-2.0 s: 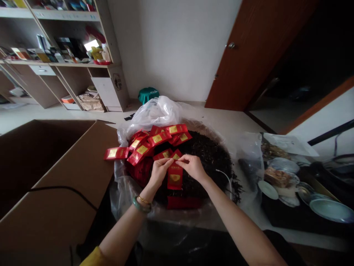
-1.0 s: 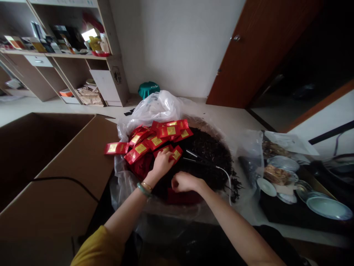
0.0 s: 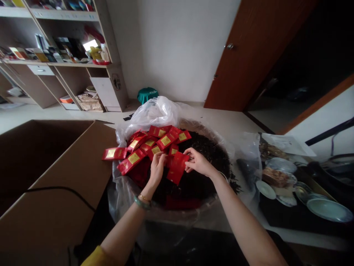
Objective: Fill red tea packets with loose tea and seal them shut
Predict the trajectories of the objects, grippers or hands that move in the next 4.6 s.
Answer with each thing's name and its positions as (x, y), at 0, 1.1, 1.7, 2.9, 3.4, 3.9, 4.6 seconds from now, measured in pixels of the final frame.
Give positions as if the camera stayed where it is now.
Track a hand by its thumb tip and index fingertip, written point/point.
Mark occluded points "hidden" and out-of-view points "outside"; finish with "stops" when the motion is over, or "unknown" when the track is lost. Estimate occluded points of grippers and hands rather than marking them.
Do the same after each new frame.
red tea packet: (177, 168) (175, 170) (174, 168) (164, 171) (158, 167) (161, 167) (163, 168)
red tea packet: hidden hidden hidden hidden (181, 139) (181, 151) (181, 151)
pinch of loose tea leaves: hidden hidden hidden hidden hidden (176, 182) (179, 170)
left hand: (165, 156)/(165, 153) (167, 163)/(168, 164) (172, 172)/(168, 157) (166, 174)/(159, 164) (163, 171)/(156, 162) (166, 172)/(158, 163) (167, 173)/(160, 163)
right hand: (185, 164)/(184, 156) (172, 167)/(170, 167) (175, 161)/(169, 165) (176, 172)/(168, 165) (178, 146)/(178, 142) (179, 189)/(172, 177) (181, 176)/(176, 170)

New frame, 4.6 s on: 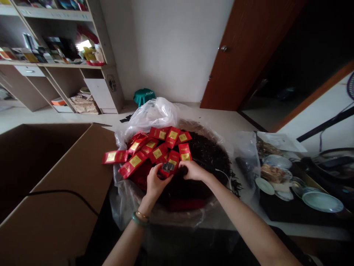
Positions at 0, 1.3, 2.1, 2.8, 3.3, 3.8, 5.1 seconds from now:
pinch of loose tea leaves: (183, 171) (173, 163) hidden hidden hidden hidden hidden
pinch of loose tea leaves: hidden hidden hidden hidden (182, 176) (172, 159) hidden
left hand: (170, 174)/(163, 165) (172, 175)/(167, 163) (173, 175)/(167, 163) (172, 171)/(164, 160) (169, 174)/(168, 163) (167, 169)/(172, 166) (168, 164)/(171, 165)
right hand: (184, 177)/(179, 171) (174, 168)/(170, 160) (173, 169)/(172, 169) (188, 191)/(182, 178) (189, 179)/(182, 175) (174, 164)/(170, 159) (175, 166)/(171, 163)

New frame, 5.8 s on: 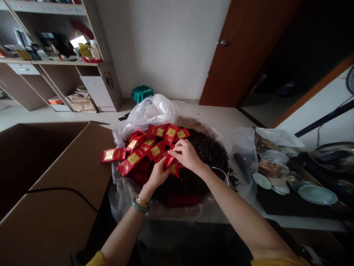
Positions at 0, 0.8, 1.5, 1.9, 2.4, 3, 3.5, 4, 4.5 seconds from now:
red tea packet: (169, 161) (169, 166) (170, 183) (172, 187) (172, 187) (173, 172) (175, 171) (173, 176) (174, 179)
left hand: (174, 165)/(172, 159) (177, 176)/(171, 161) (170, 176)/(171, 177) (172, 184)/(175, 184) (173, 182)/(176, 182) (172, 171)/(173, 172) (172, 174)/(171, 174) (169, 178)/(170, 179) (169, 172)/(168, 162)
right hand: (168, 150)/(171, 154) (171, 158)/(174, 160) (178, 167)/(178, 169) (188, 186)/(183, 172) (185, 169)/(181, 166) (176, 162)/(171, 159) (180, 173)/(176, 168) (177, 178)/(175, 173) (175, 174)/(175, 174)

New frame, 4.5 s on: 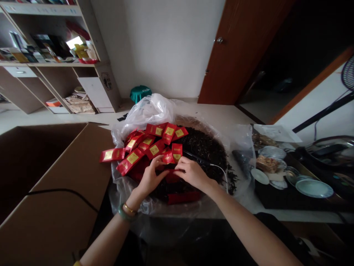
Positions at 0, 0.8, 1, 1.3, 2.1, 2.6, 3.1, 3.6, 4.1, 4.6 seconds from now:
black handheld heat sealer: (197, 160) (197, 160) (197, 160) (197, 160) (197, 160) (197, 160) (195, 159) (182, 160) (180, 159) (179, 160)
left hand: (167, 170)/(166, 161) (180, 175)/(178, 172) (177, 175)/(175, 173) (177, 177)/(176, 174) (174, 168)/(174, 169) (182, 174)/(181, 172) (181, 169)/(180, 167) (180, 169)/(179, 167) (182, 174)/(181, 170) (182, 174)/(181, 170)
right hand: (174, 172)/(174, 172) (178, 173)/(177, 174) (178, 177)/(179, 176) (178, 175)/(176, 179) (174, 167)/(175, 168) (171, 168)/(172, 166) (192, 163)/(191, 154) (183, 167)/(179, 155) (180, 164)/(177, 157) (180, 165)/(177, 158)

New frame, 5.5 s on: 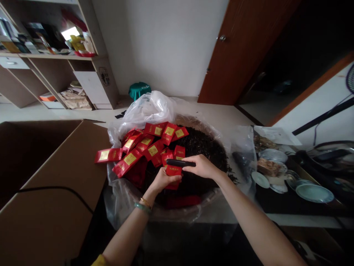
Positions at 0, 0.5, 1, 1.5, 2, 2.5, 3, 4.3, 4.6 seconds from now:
red tea packet: (174, 176) (168, 178) (167, 176) (171, 174) (175, 173) (175, 166) (157, 181) stops
black handheld heat sealer: (183, 163) (176, 166) (173, 163) (183, 158) (201, 156) stops
bunch of red tea packets: (159, 137) (159, 137) (159, 137) (159, 137) (159, 137) (159, 137) (158, 140) (154, 142) (154, 142)
left hand: (183, 177)/(181, 174) (172, 164)/(171, 162) (176, 165)/(172, 159) (174, 162)/(173, 162) (173, 158)/(175, 162) (178, 167)/(175, 166) (157, 151)/(153, 150) (143, 157)/(141, 153) (144, 155)/(143, 153)
right hand: (183, 169)/(180, 160) (179, 170)/(176, 165) (177, 167)/(176, 162) (181, 162)/(180, 153) (180, 157)/(181, 155) (183, 153)/(183, 154) (180, 158)/(180, 158) (161, 161)/(165, 154) (166, 151)/(166, 148)

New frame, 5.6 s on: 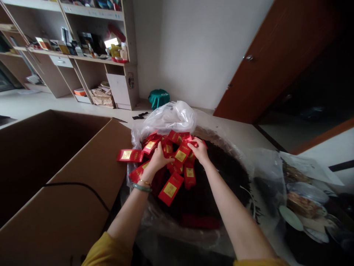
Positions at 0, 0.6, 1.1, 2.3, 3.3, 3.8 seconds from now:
bunch of red tea packets: (178, 149) (176, 147) (177, 144) outside hidden hidden
small bunch of red tea packets: (144, 151) (144, 151) (144, 151) (144, 151) (148, 150) (153, 141)
right hand: (187, 144)/(189, 143) (178, 141)/(179, 140) (180, 136)/(183, 137) (81, 144)/(86, 140) (149, 140)/(158, 135) (153, 143)/(154, 141)

